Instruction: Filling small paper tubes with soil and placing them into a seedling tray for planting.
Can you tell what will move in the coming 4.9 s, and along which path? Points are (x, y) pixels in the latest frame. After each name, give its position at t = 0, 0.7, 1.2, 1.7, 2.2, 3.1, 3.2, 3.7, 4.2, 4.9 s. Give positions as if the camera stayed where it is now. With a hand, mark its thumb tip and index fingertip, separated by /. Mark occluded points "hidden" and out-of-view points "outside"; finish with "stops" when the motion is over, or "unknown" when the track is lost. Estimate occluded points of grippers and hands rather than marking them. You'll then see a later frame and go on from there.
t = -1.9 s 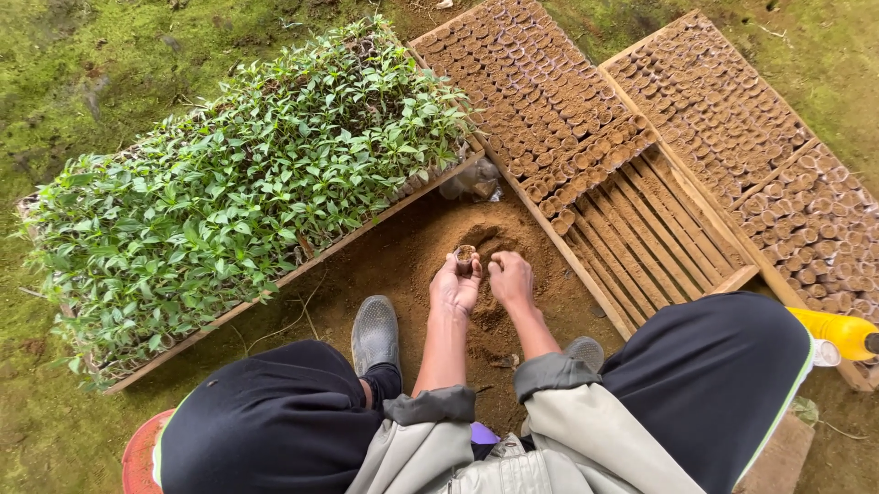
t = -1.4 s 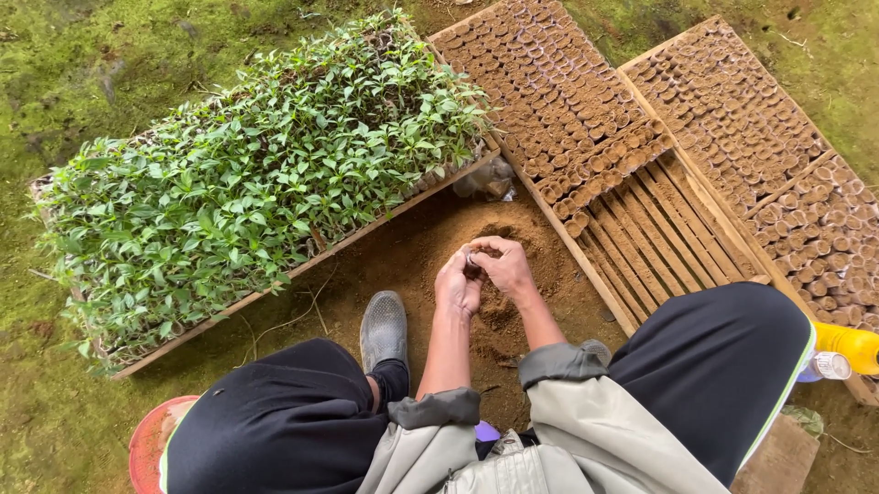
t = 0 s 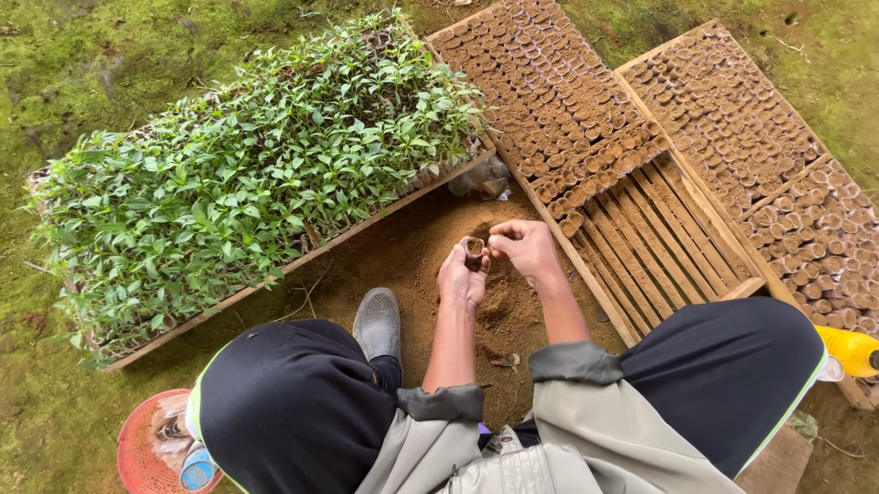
small soil-filled paper tube: (474, 251) (476, 249) (476, 252) (478, 250) (466, 254) (468, 253) (470, 251) (473, 252) (522, 248) (606, 210)
left hand: (454, 245)/(464, 239) (455, 247)/(466, 240) (455, 247)/(465, 242) (458, 245)/(467, 237) (446, 250)/(458, 245) (453, 244)/(462, 239) (453, 243)/(462, 238) (458, 243)/(467, 237) (505, 242)/(508, 235) (561, 239)/(548, 238)
right hand: (492, 239)/(493, 230) (492, 302)/(493, 281) (492, 273)/(490, 266) (491, 238)/(492, 231) (483, 282)/(494, 275) (470, 243)/(469, 233) (481, 239)/(480, 231) (479, 246)/(489, 236) (529, 241)/(532, 238) (597, 221)/(599, 217)

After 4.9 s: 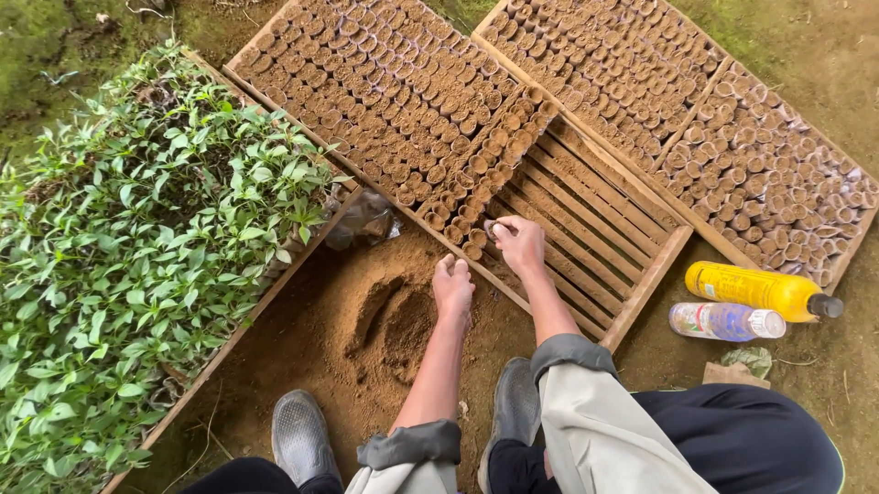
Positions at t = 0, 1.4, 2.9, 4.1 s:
small white paper tube: hidden hidden (409, 194) (432, 176)
left hand: (462, 261)/(451, 258) (328, 297)/(330, 290) (334, 288)/(342, 290) (409, 246)/(399, 233)
right hand: (494, 229)/(496, 222) (371, 237)/(370, 235) (392, 272)/(394, 266) (427, 192)/(434, 175)

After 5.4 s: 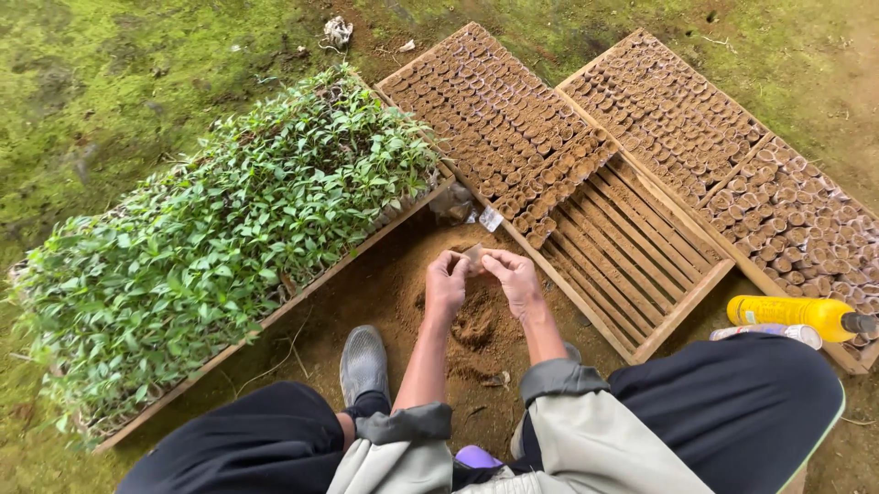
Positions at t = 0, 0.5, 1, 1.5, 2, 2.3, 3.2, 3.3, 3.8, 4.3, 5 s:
small white paper tube: (475, 257) (467, 284) (463, 277) (470, 275) (472, 275) (470, 276) (446, 283) (444, 283) (447, 281) (451, 282) (455, 283)
left hand: (469, 261)/(472, 262) (461, 281)/(451, 267) (454, 286)/(456, 280) (466, 283)/(468, 286) (472, 282)/(473, 282) (479, 283)/(481, 283) (440, 286)/(444, 286) (438, 286)/(442, 286) (452, 282)/(456, 284) (455, 283)/(460, 284) (448, 282)/(454, 284)
right hand: (478, 255)/(475, 248) (465, 282)/(465, 280) (470, 276)/(470, 276) (474, 277)/(474, 277) (480, 281)/(477, 281) (475, 278)/(474, 278) (462, 321)/(463, 315) (465, 306)/(465, 301) (459, 275)/(458, 268) (463, 284)/(455, 270) (471, 288)/(463, 284)

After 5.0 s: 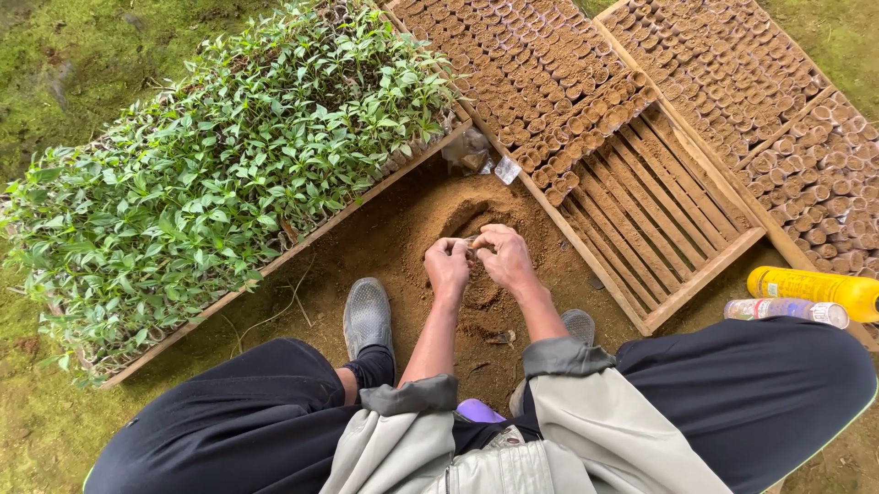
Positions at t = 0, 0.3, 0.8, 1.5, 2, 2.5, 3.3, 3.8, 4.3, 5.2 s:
left hand: (460, 244)/(465, 246) (456, 248)/(467, 255) (458, 241)/(460, 233) (446, 237)/(449, 229) (453, 247)/(456, 242) (445, 241)/(446, 236) (442, 235)/(446, 228) (445, 236)/(450, 229) (466, 247)/(466, 239) (446, 233)/(453, 226)
right hand: (483, 252)/(475, 247) (477, 256)/(470, 251) (468, 262)/(461, 257) (457, 261)/(456, 257) (456, 252)/(456, 250) (461, 287)/(466, 255) (470, 235)/(466, 228) (467, 246)/(458, 233) (469, 248)/(466, 244) (475, 296)/(474, 297)

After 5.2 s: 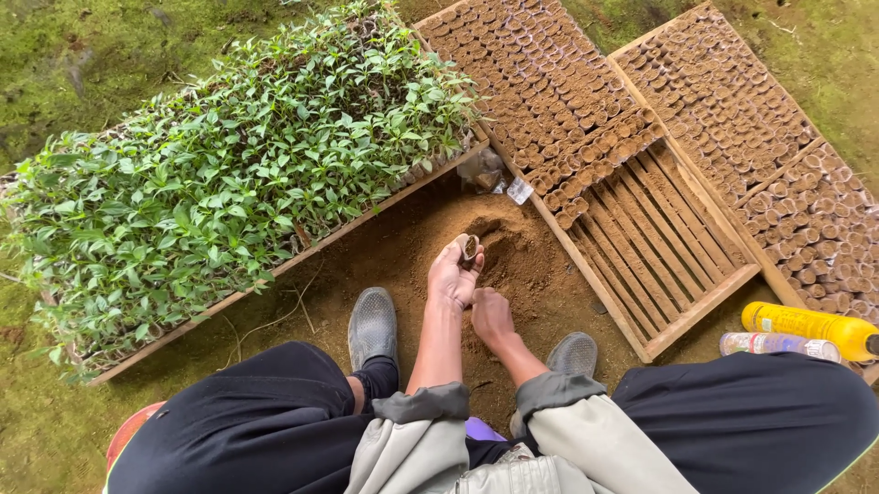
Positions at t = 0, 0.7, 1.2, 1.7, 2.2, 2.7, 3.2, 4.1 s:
right hand: (476, 307)/(474, 308) (487, 242)/(479, 232) (478, 257)/(470, 251) (484, 263)/(482, 254) (473, 292)/(475, 286) (485, 239)/(479, 227) (470, 238)/(478, 229) (477, 261)/(479, 261)

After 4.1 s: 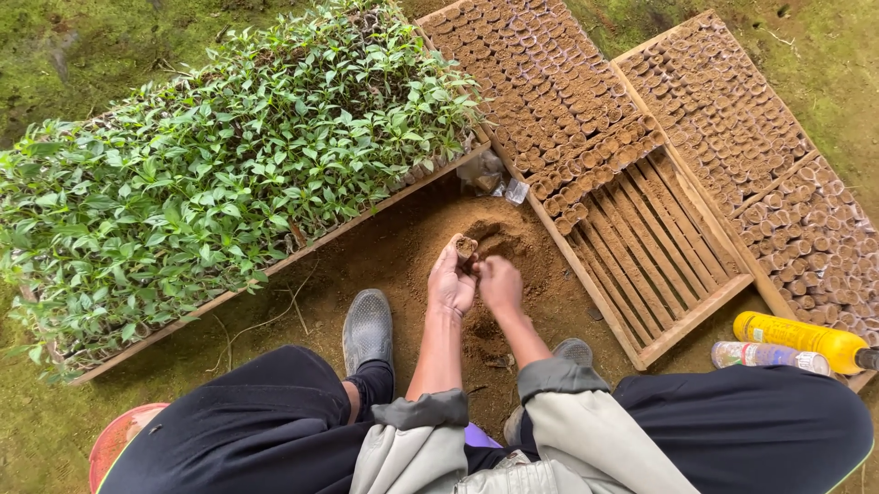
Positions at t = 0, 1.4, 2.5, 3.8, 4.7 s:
small white paper tube: (466, 250) (463, 248) (456, 252) (482, 256) (606, 211)
left hand: (449, 246)/(457, 236) (445, 241)/(455, 232) (437, 247)/(447, 237) (470, 246)/(471, 238) (563, 242)/(550, 233)
right hand: (480, 265)/(481, 265) (475, 240)/(482, 231) (475, 285)/(473, 277) (492, 248)/(496, 241) (607, 205)/(609, 202)

